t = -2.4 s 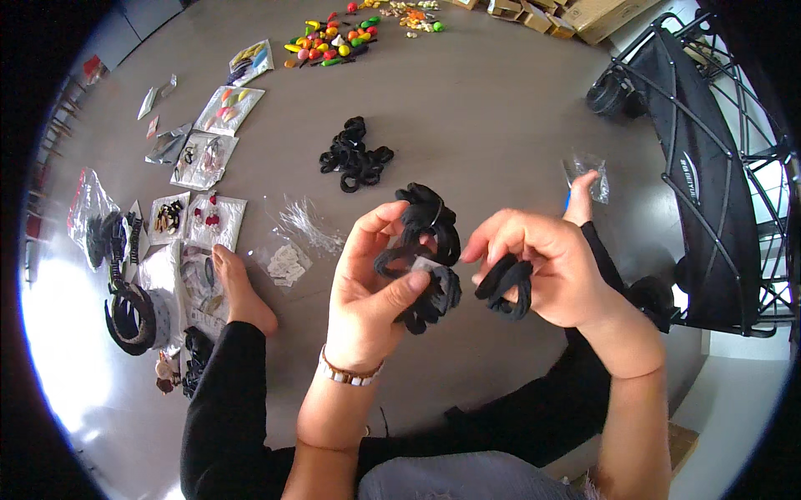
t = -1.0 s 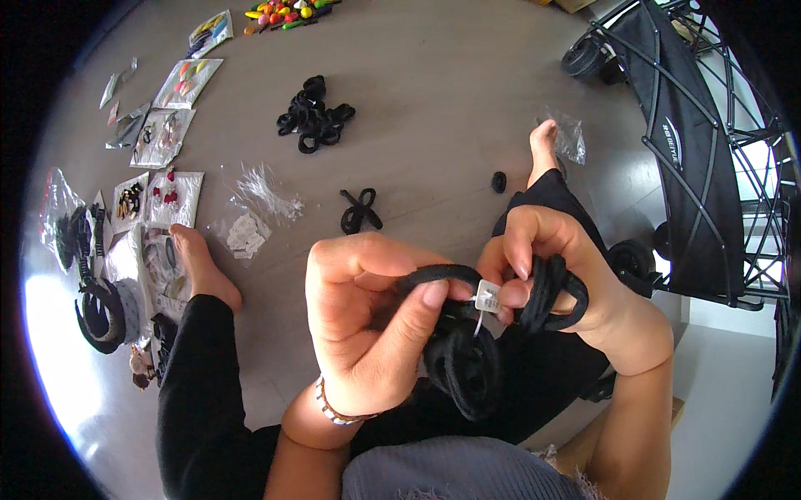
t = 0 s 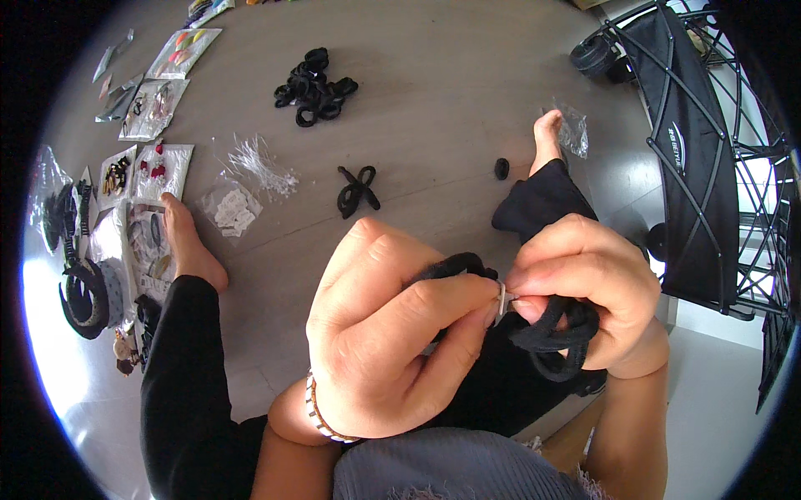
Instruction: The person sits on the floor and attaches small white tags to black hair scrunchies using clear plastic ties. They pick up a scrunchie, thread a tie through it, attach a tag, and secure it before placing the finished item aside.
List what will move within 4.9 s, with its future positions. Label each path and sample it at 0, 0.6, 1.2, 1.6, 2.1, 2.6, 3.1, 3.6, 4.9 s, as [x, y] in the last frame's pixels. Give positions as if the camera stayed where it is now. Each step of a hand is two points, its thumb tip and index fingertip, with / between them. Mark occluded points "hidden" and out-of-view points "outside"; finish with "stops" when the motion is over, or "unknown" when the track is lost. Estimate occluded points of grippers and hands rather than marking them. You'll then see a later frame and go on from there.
bunch of black hair ties: [556, 336] [545, 351] [545, 357] [531, 366] [553, 368] [563, 352] [516, 342] [504, 336] [500, 323]
tagged bundle of black hair ties: [453, 275] [464, 281] [467, 292] [478, 296] [472, 311] [468, 318] [443, 273] [465, 321] [460, 271]
small white tag: [502, 302] [503, 312] [503, 320] [510, 330] [503, 331] [505, 325] [501, 294] [482, 295] [469, 287]
clear plastic tie: [511, 297] [509, 310] [508, 317] [508, 321] [508, 327] [491, 320] hidden hidden [458, 273]
left hand: [454, 306]/[474, 287] [480, 321]/[477, 303] [469, 328]/[477, 315] [489, 334]/[487, 320] [488, 328]/[491, 318] [487, 327]/[487, 315] [473, 304]/[469, 290] [450, 304]/[451, 294] [452, 304]/[451, 299]
right hand: [525, 302]/[517, 275] [515, 318]/[523, 292] [510, 330]/[522, 302] [509, 341]/[525, 314] [502, 343]/[518, 315] [520, 347]/[521, 308] [481, 325]/[490, 264] [485, 312]/[475, 273] [506, 306]/[480, 275]

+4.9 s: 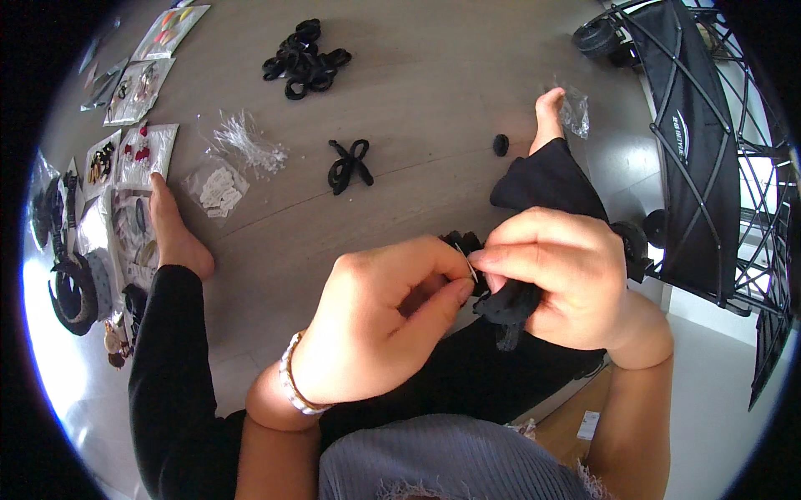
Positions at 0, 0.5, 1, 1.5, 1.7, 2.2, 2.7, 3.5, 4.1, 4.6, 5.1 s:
bunch of black hair ties: [508, 311] [498, 345] [593, 303] [494, 185] [433, 185] [440, 174] [459, 175] [471, 191] [469, 198] [476, 172] [483, 177]
tagged bundle of black hair ties: [464, 252] [477, 266] hidden hidden hidden hidden hidden hidden hidden hidden hidden
small white tag: [473, 270] [513, 268] [561, 265] [417, 219] [420, 216] [424, 210] stops
clear plastic tie: [463, 255] [434, 274] [396, 298] [394, 213] [394, 189] [393, 145] [392, 168] [408, 192] hidden hidden hidden
black hair tie: hidden hidden [430, 269] [396, 239] [401, 192] [391, 146] stops
left hand: [456, 290]/[455, 284] [472, 307]/[444, 327] [383, 301]/[356, 342] [378, 206]/[373, 234] [389, 191]/[391, 206] [362, 162]/[386, 190] [359, 173]/[398, 195] [403, 204]/[401, 180] [313, 154]/[335, 156] [339, 158]/[349, 161] [353, 160]/[365, 167]
right hand: [513, 292]/[489, 258] [489, 310]/[492, 284] [564, 259]/[574, 240] [473, 167]/[444, 175] [426, 171]/[410, 170] [426, 166]/[416, 167] [427, 170]/[402, 165] [430, 198]/[422, 182] [434, 191]/[428, 195] [447, 163]/[440, 165] [460, 174]/[456, 169]

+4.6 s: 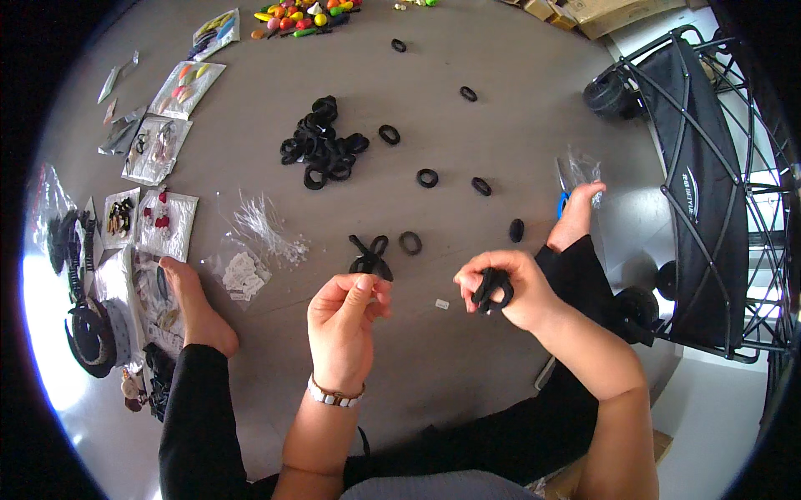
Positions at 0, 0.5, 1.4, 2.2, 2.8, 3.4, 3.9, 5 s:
bunch of black hair ties: [492, 290] [498, 291] [532, 173] [487, 110] [457, 88] [407, 74] [520, 220] [514, 277]
black hair tie: [468, 94] [468, 94] [468, 94] [468, 94] [452, 81] hidden hidden hidden
black hair tie: [399, 45] [399, 45] [399, 45] [399, 45] [399, 45] [398, 62] hidden hidden
left hand: [362, 279]/[371, 282] [374, 275]/[386, 283] [403, 297]/[413, 300] [393, 287]/[403, 284] [383, 260]/[390, 254] [302, 219]/[308, 212] [452, 236]/[451, 200] [291, 236]/[295, 231]
right hand: [464, 282]/[458, 282] [476, 288]/[473, 284] [526, 167]/[519, 167] [486, 108]/[480, 102] [456, 88]/[450, 82] [406, 71]/[401, 66] [494, 224]/[492, 209] [519, 274]/[515, 264]

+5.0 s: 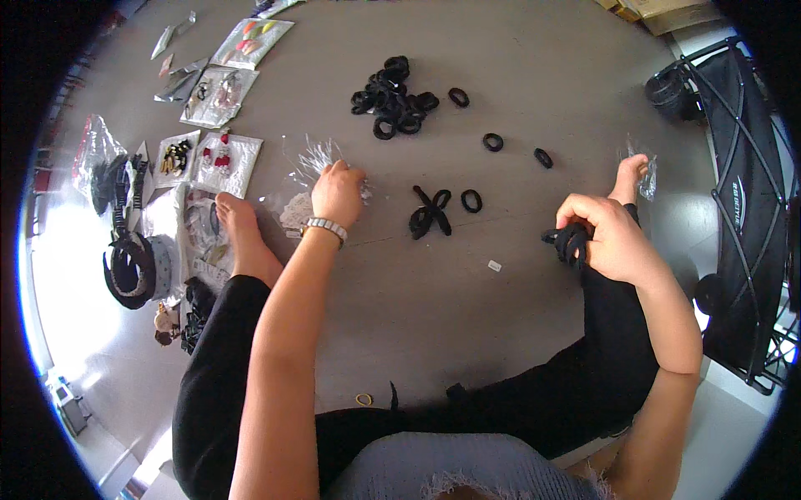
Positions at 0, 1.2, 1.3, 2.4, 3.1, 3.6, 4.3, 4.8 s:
bunch of black hair ties: [569, 242] [489, 284] [489, 283] [487, 280] [410, 284] [636, 299] [598, 281] [603, 306]
small white tag: [494, 265] hidden hidden [472, 275] hidden hidden hidden hidden
clear plastic tie: hidden [337, 158] [333, 158] [307, 146] [377, 165] [541, 227] [515, 235] [535, 279]
left hand: [354, 185]/[359, 180] [330, 151]/[330, 145] [327, 150]/[327, 145] [294, 137]/[296, 134] [313, 137]/[325, 134] [478, 204]/[474, 194] [503, 245]/[534, 197] [503, 284]/[523, 280]
right hand: [574, 240]/[572, 229] [496, 281]/[493, 271] [497, 280]/[494, 271] [484, 278]/[478, 273] [410, 279]/[396, 269] [610, 290]/[608, 250] [576, 262]/[578, 233] [577, 286]/[589, 250]

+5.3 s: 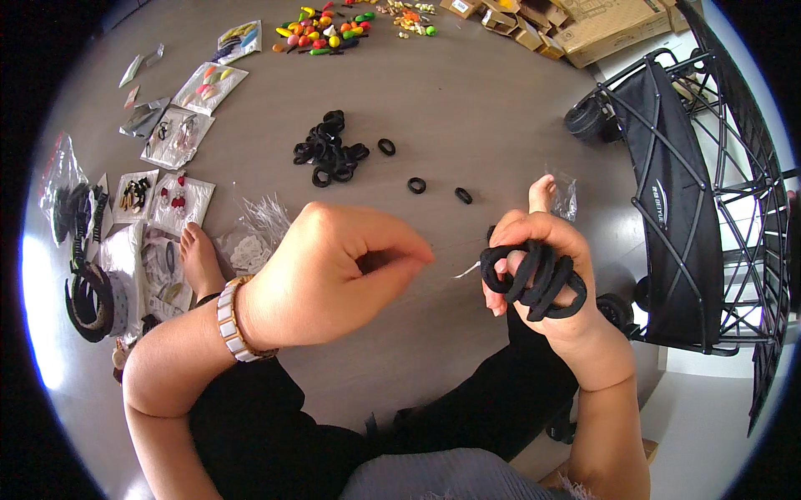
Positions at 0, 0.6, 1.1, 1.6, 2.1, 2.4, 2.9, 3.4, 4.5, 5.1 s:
bunch of black hair ties: [534, 278] [532, 280] [508, 277] [485, 283] [506, 342] [514, 332] [513, 317] [501, 304] [470, 293] [471, 303]
clear plastic tie: [464, 270] [455, 257] hidden hidden hidden [481, 294] hidden hidden hidden hidden
left hand: [399, 264]/[414, 259] [397, 260]/[406, 255] [444, 325]/[450, 243] [455, 309]/[447, 270] [444, 326]/[453, 305] [458, 287]/[466, 290] [467, 299]/[470, 294] [449, 279]/[460, 289] [438, 277]/[449, 271] [431, 262]/[443, 277]
right hand: [517, 279]/[494, 245] [531, 269]/[499, 238] [489, 281]/[481, 236] [472, 294]/[475, 239] [499, 341]/[501, 291] [502, 350]/[508, 285] [493, 325]/[507, 261] [490, 321]/[532, 283] [472, 311]/[489, 282] [479, 318]/[484, 288]

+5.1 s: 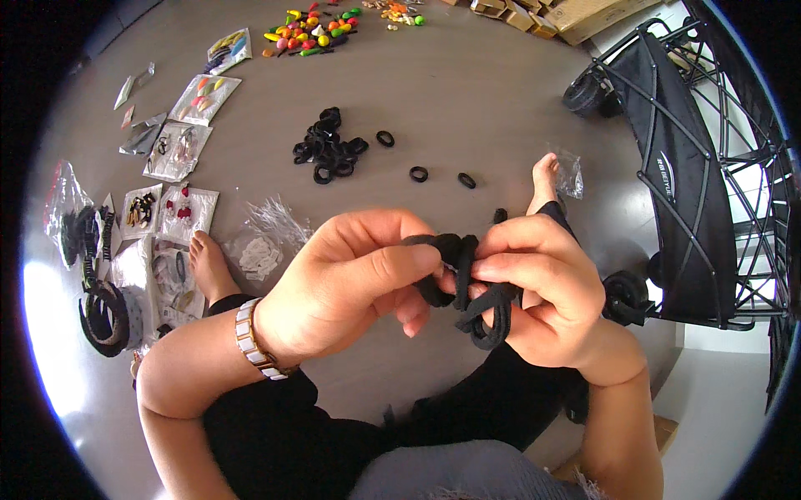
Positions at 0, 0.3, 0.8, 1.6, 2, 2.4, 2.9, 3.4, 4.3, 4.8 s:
bunch of black hair ties: [467, 286] [462, 284] [441, 280] [473, 282] [448, 261] [447, 273] [439, 243] [474, 230] [461, 302] [456, 335]
clear plastic tie: hidden hidden [445, 272] [460, 271] [465, 263] [470, 256] [476, 247] [507, 246] [470, 282] [464, 301]
left hand: [421, 246]/[436, 261] [424, 264]/[443, 272] [442, 264]/[432, 241] [433, 275]/[441, 261] [426, 272]/[433, 260] [438, 267]/[444, 264] [416, 264]/[433, 222] [430, 299]/[438, 252] [433, 291]/[444, 278] [446, 314]/[451, 299]
right hand: [479, 302]/[479, 270] [483, 296]/[477, 268] [465, 297]/[469, 271] [471, 274]/[458, 244] [480, 275]/[476, 246] [475, 274]/[477, 253] [495, 253]/[502, 245] [499, 256]/[522, 256] [487, 295]/[493, 276] [483, 312]/[499, 283]

